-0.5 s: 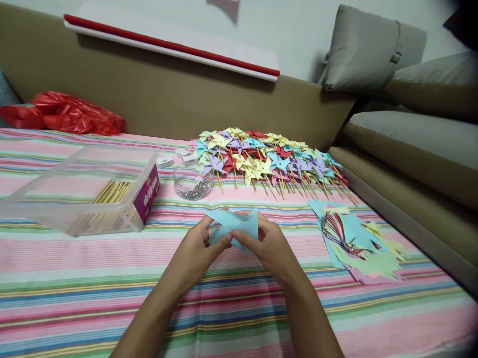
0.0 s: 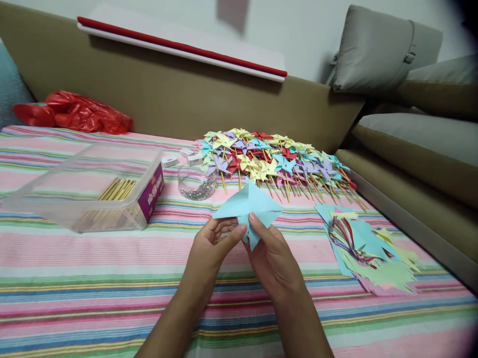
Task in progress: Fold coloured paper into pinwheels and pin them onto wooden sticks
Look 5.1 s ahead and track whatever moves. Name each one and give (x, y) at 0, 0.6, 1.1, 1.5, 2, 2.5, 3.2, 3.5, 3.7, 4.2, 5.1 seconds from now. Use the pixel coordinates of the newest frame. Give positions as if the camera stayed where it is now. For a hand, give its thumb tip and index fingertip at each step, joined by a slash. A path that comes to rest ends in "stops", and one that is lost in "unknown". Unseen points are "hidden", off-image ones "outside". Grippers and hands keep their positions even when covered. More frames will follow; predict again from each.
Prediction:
light blue folded paper pinwheel: (249, 208) (227, 211) (210, 210) (220, 210) (226, 210) (230, 210) (219, 209) (204, 211) (200, 212) (216, 231) (269, 261)
left hand: (246, 225)/(241, 218) (226, 217)/(226, 222) (210, 214)/(209, 224) (221, 218)/(214, 228) (229, 221)/(221, 234) (231, 224)/(229, 222) (217, 217)/(210, 224) (207, 215)/(200, 222) (205, 224)/(196, 227) (216, 264)/(211, 256) (256, 267)/(241, 219)
right hand: (253, 211)/(249, 209) (243, 217)/(242, 209) (222, 236)/(224, 227) (230, 225)/(230, 228) (233, 222)/(236, 232) (232, 223)/(238, 231) (228, 223)/(244, 221) (256, 210)/(248, 214) (251, 210)/(242, 218) (233, 243)/(235, 244) (279, 268)/(277, 216)

